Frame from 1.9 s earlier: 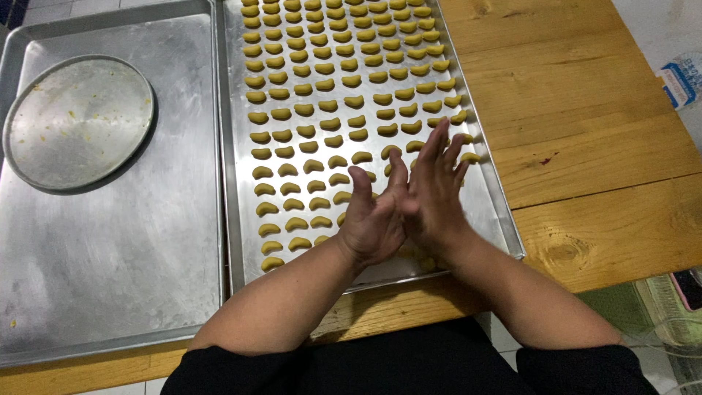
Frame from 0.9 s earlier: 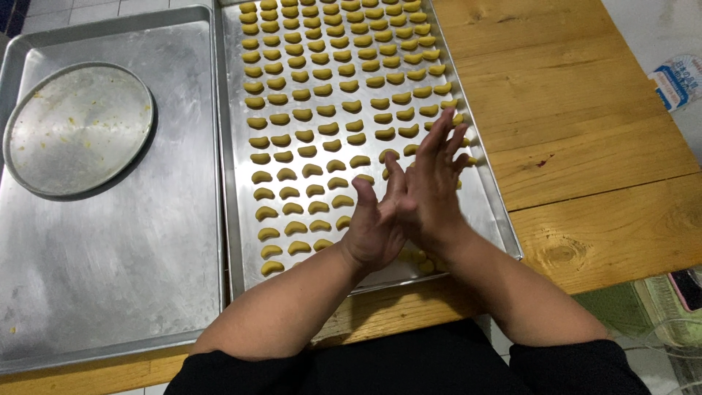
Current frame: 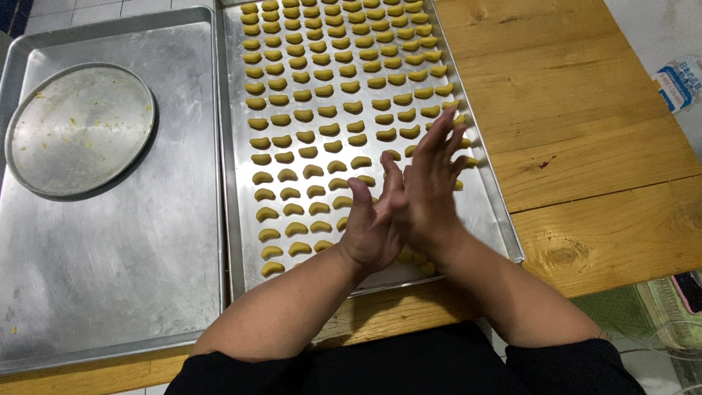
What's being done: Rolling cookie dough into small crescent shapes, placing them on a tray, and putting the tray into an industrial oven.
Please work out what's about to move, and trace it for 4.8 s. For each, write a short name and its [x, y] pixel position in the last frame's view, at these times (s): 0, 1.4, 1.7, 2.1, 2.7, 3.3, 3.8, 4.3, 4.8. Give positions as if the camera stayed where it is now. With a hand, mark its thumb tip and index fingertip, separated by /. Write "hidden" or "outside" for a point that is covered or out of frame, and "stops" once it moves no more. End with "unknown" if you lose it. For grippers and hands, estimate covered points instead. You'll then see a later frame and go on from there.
yellow cookie dough piece: hidden [405, 213] [410, 212] [472, 172] [473, 171] hidden hidden [479, 185] [479, 185]
yellow cookie dough piece: hidden hidden hidden [449, 249] [449, 249] [449, 249] [449, 249] [446, 253] [402, 228]
left hand: [341, 179]/[411, 152] [372, 190]/[386, 147] [369, 193]/[375, 152] [414, 191]/[425, 168] [416, 182]/[425, 170] [422, 183]/[423, 168] [422, 183]/[424, 168] [413, 179]/[424, 169] [358, 168]/[432, 176]
right hand: [394, 190]/[442, 122] [403, 219]/[404, 203] [408, 217]/[407, 200] [470, 177]/[477, 165] [471, 186]/[476, 166] [467, 182]/[464, 160] [457, 186]/[456, 171] [448, 256]/[454, 248] [412, 211]/[406, 182]

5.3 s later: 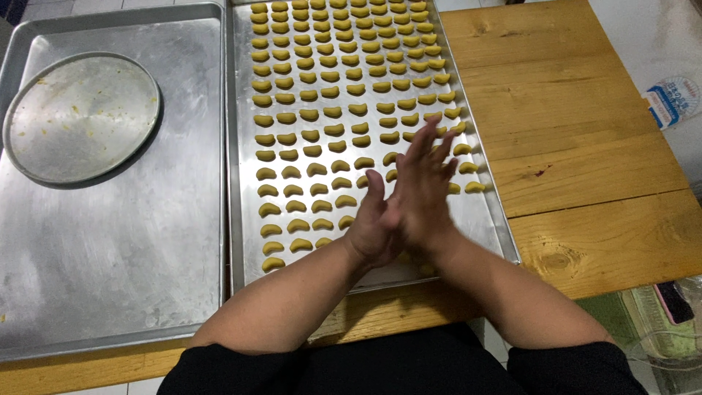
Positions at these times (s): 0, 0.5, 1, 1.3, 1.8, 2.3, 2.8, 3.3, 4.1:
left hand: [360, 172]/[424, 130] [361, 237]/[396, 164] [351, 185]/[408, 175] [349, 171]/[426, 135] [334, 251]/[371, 151] [342, 153]/[407, 156] [338, 150]/[402, 153] [336, 148]/[407, 146] [341, 157]/[432, 142]
right hand: [380, 193]/[428, 132] [364, 211]/[414, 157] [371, 214]/[418, 157] [392, 182]/[427, 137] [353, 196]/[398, 138] [339, 229]/[382, 160] [350, 248]/[373, 167] [385, 199]/[427, 122] [368, 213]/[397, 151]

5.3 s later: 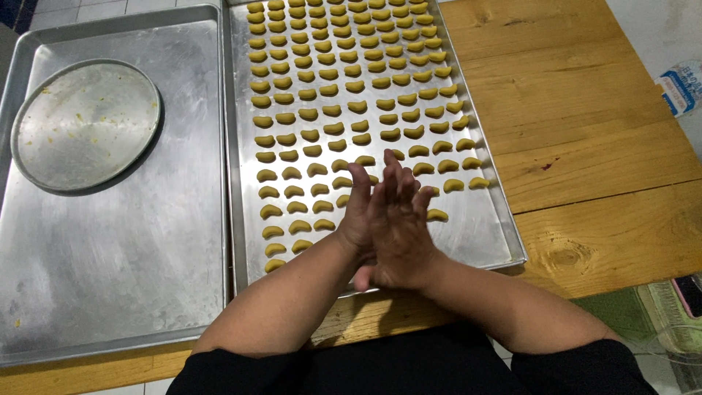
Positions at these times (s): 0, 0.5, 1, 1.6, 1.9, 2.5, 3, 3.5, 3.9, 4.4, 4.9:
yellow cookie dough piece: hidden hidden hidden hidden hidden [387, 215] [406, 207] [455, 205] [454, 204] [457, 216] [457, 216]
left hand: [345, 170]/[408, 166] [342, 170]/[417, 152] [335, 168]/[418, 145] [341, 174]/[402, 159] [339, 166]/[416, 157] [324, 173]/[387, 160] [378, 200]/[376, 149] [389, 182]/[393, 156] [395, 179]/[399, 155] stops
right hand: [344, 254]/[380, 183] [360, 230]/[385, 152] [366, 199]/[423, 140] [381, 184]/[441, 122] [374, 192]/[425, 128] [390, 230]/[389, 203] [402, 215]/[402, 206] [457, 209]/[459, 199] [455, 205]/[459, 198] [444, 221]/[449, 198] [433, 219]/[433, 206]

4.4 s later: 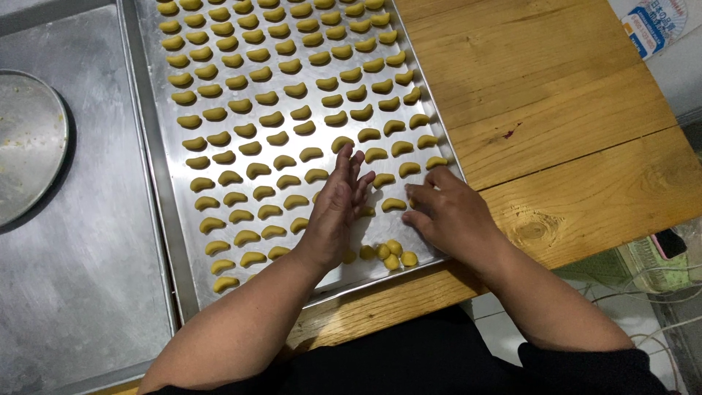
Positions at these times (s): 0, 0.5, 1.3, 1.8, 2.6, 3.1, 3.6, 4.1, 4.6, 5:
yellow cookie dough piece: [409, 259] [409, 259] [396, 259] [341, 235] hidden hidden hidden hidden hidden hidden
left hand: [339, 183]/[348, 148] [341, 184]/[350, 148] [329, 175]/[358, 157] [284, 184]/[376, 168] [274, 187]/[351, 164] [268, 190]/[365, 164] [267, 196]/[373, 152] [275, 193]/[373, 150] [272, 201]/[372, 157] [273, 192]/[356, 147]
right hand: [406, 216]/[410, 190] [395, 215]/[395, 200] [387, 274]/[398, 257] [341, 254]/[336, 231] [288, 272]/[316, 190] [320, 212]/[344, 154] [312, 233]/[340, 155] [345, 181]/[386, 139] [335, 173]/[389, 118] [336, 177]/[377, 135]

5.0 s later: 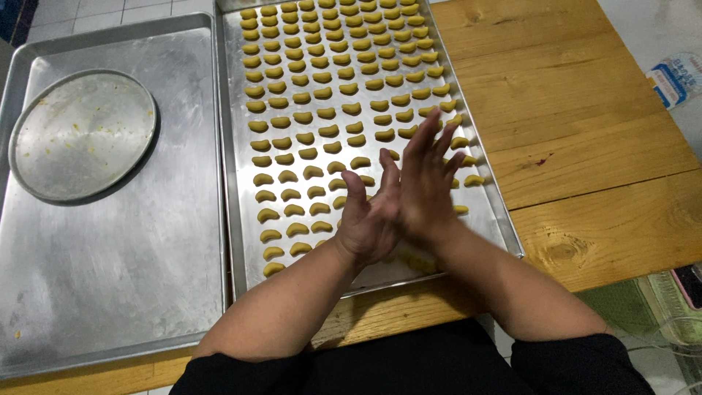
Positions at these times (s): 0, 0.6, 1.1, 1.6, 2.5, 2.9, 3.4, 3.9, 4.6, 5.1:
yellow cookie dough piece: hidden hidden hidden hidden [386, 209] [391, 206] [432, 191] [475, 192] hidden hidden
left hand: [336, 174]/[404, 148] [339, 176]/[402, 151] [335, 179]/[417, 139] [333, 170]/[410, 141] [331, 170]/[380, 150] [352, 191]/[360, 138] [367, 179]/[384, 152] [413, 182]/[423, 165] [417, 178]/[424, 165] [411, 178]/[419, 164]
right hand: [381, 176]/[428, 136] [379, 177]/[442, 120] [373, 178]/[429, 132] [365, 200]/[415, 151] [391, 218]/[389, 200] [390, 213]/[389, 201] [430, 200]/[431, 187] [473, 199]/[478, 185] [455, 216]/[455, 196] [453, 212]/[455, 191]

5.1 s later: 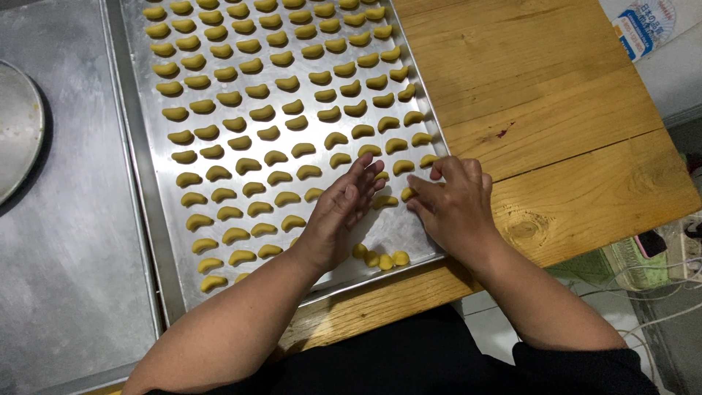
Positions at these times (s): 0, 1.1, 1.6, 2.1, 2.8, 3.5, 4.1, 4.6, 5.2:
yellow cookie dough piece: [400, 258] [344, 223] hidden hidden hidden hidden hidden hidden hidden
left hand: [352, 186]/[369, 158] [269, 172]/[345, 169] [268, 207]/[349, 134] [272, 185]/[344, 153] [272, 187]/[363, 154] [293, 304]/[308, 186] [263, 204]/[367, 159] [269, 206]/[361, 152] [273, 191]/[362, 170]
right hand: [410, 208]/[411, 186] [340, 204]/[331, 168] [313, 178]/[355, 122] [292, 223]/[298, 173] [327, 189]/[377, 111] [319, 209]/[351, 159] [325, 182]/[375, 127] [321, 190]/[368, 142] [290, 252]/[321, 202]

